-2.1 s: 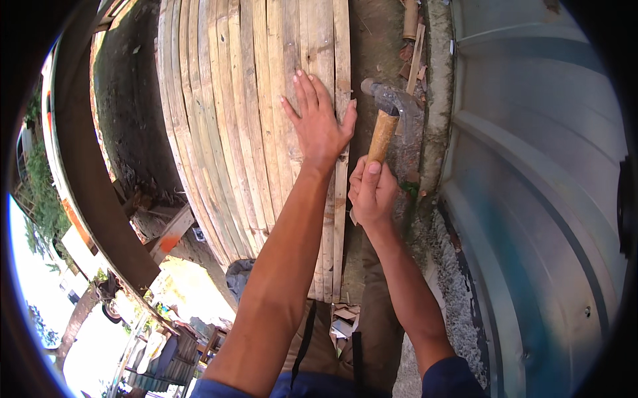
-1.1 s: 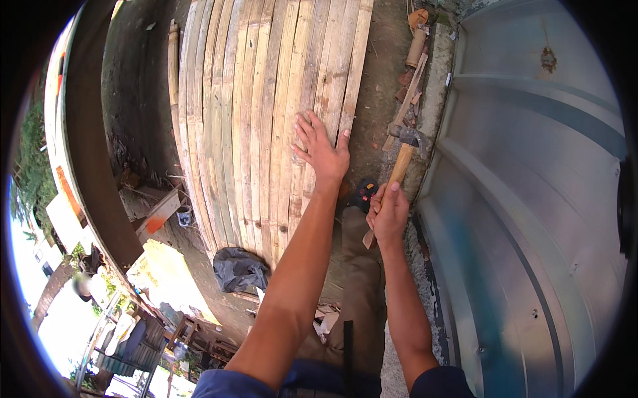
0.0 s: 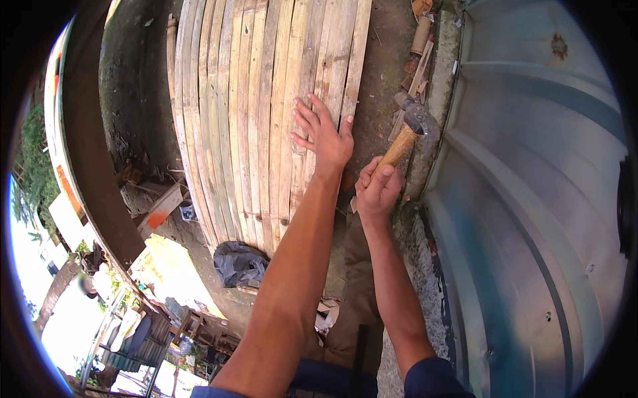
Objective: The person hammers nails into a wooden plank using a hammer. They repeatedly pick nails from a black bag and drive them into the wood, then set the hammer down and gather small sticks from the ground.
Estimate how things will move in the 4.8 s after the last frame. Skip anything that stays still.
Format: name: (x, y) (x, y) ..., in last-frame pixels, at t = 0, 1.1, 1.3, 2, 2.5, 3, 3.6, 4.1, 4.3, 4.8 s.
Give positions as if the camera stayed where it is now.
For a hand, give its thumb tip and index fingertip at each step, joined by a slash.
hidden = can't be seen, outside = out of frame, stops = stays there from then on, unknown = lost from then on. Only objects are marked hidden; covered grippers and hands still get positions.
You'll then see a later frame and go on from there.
wooden-handled claw hammer: (397, 151) (384, 153) (380, 149) (365, 141) (392, 139) (369, 160) (350, 143) (358, 152) (369, 171) (364, 162)
right hand: (384, 163)/(367, 173) (371, 167)/(356, 173) (370, 169)/(357, 173) (356, 158)/(355, 163) (382, 155)/(361, 157) (353, 176)/(343, 161) (328, 159)/(326, 152) (338, 159)/(327, 153) (350, 173)/(331, 164) (342, 169)/(323, 167)

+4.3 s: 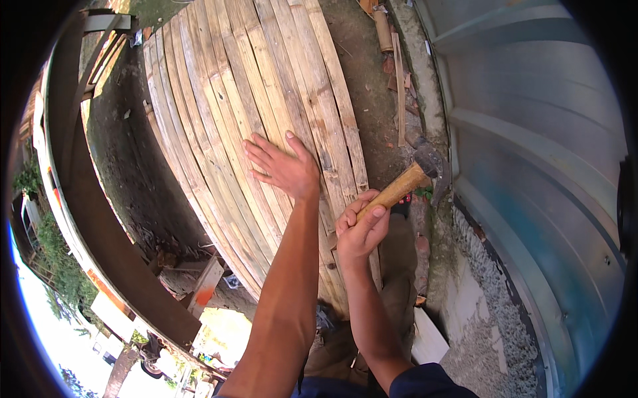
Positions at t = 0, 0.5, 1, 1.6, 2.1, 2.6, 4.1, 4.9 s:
wooden-handled claw hammer: (395, 192) (386, 185) (380, 183) (392, 192) (382, 185) (386, 178) (336, 161) (327, 124)
right hand: (378, 202)/(356, 199) (368, 201)/(349, 205) (362, 202)/(348, 206) (371, 201)/(353, 204) (364, 196)/(347, 204) (375, 194)/(353, 205) (358, 196)/(356, 163) (356, 144)/(349, 117)

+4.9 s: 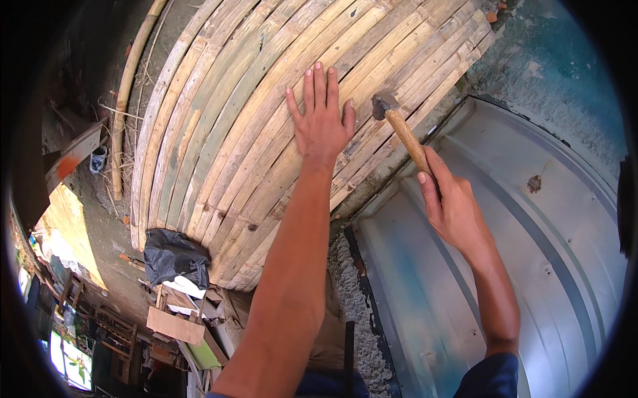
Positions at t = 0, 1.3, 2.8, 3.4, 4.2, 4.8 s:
wooden-handled claw hammer: (411, 144) (413, 176) (384, 211) (372, 204) (362, 186) (366, 210)
right hand: (425, 181)/(425, 157) (421, 201)/(424, 180) (372, 215)/(365, 209) (357, 194)/(351, 186) (348, 185)/(341, 177) (354, 201)/(341, 193)

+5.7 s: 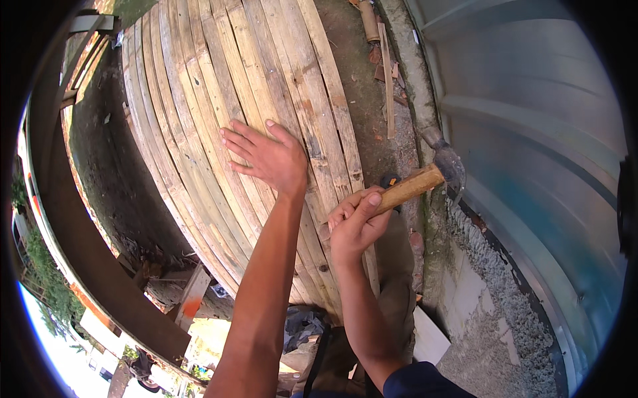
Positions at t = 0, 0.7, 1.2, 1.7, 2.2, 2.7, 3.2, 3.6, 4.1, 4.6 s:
wooden-handled claw hammer: (404, 191) (363, 156) (357, 152) (370, 150) (463, 172) (374, 147) (435, 124) (381, 144) (389, 169) (323, 288)
left hand: (271, 121)/(231, 122) (270, 122)/(231, 123) (271, 123)/(231, 124) (268, 124)/(234, 123) (277, 121)/(241, 118) (274, 126)/(238, 123) (275, 124)/(237, 119) (292, 151)/(270, 128) (325, 246)/(315, 231) (311, 328)/(309, 322)
right hand: (349, 181)/(340, 188) (355, 176)/(340, 187) (356, 176)/(351, 186) (374, 172)/(377, 184) (409, 173)/(402, 174) (375, 168)/(388, 173) (402, 155)/(402, 153) (389, 152)/(395, 147) (388, 198)/(396, 183) (336, 299)/(335, 286)

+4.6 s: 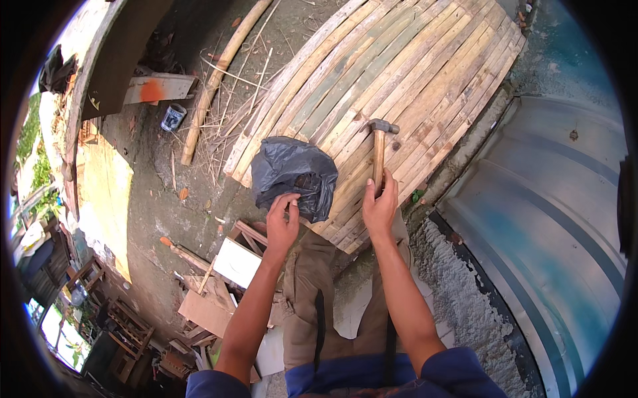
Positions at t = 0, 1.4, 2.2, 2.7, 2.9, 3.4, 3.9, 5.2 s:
wooden-handled claw hammer: (379, 159) (370, 164) (370, 164) (370, 164) (370, 164) (370, 164) (370, 164) (359, 161)
black plastic bag: (294, 178) (288, 163) (291, 165) (289, 166) (289, 164) (290, 167) (281, 168) (281, 168)
left hand: (296, 200)/(299, 193) (277, 164)/(283, 163) (279, 170)/(283, 167) (279, 169)/(284, 166) (280, 168)/(284, 166) (281, 173)/(285, 168) (296, 189)/(293, 185) (344, 144)/(341, 140)
right hand: (371, 181)/(383, 169) (298, 175)/(297, 166) (301, 176)/(301, 168) (293, 173)/(298, 165) (296, 171)/(300, 164) (298, 171)/(302, 167) (305, 173)/(314, 171) (350, 172)/(362, 171)

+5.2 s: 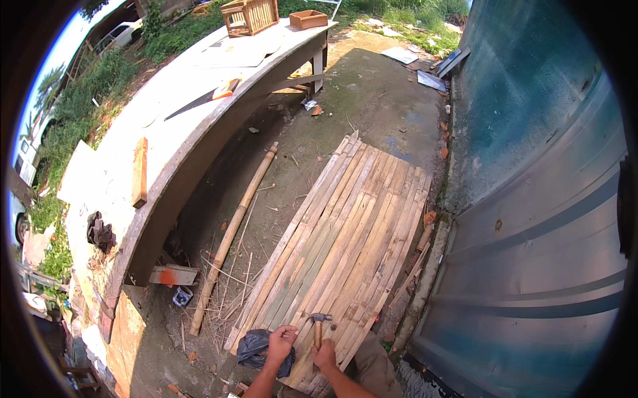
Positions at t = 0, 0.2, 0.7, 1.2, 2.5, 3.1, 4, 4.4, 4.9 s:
wooden-handled claw hammer: (318, 337) (333, 323) (409, 294) (390, 283) (403, 296) (402, 298) (400, 297) (399, 294) (418, 283)
small metal nail: hidden hidden (376, 273) (382, 253) (399, 227) (400, 231) (403, 235) stops
left hand: (295, 332)/(294, 330) (314, 312)/(313, 308) (375, 273)/(373, 270) (384, 250)/(381, 252) (399, 229)/(398, 227) (400, 233)/(399, 231) (402, 236)/(400, 234) stops
right hand: (311, 346)/(322, 344) (329, 332)/(338, 331) (402, 296)/(401, 303) (387, 281)/(386, 282) (410, 289)/(401, 284) (410, 290)/(402, 285) (407, 289)/(400, 285) (406, 287)/(398, 282) (413, 279)/(407, 278)

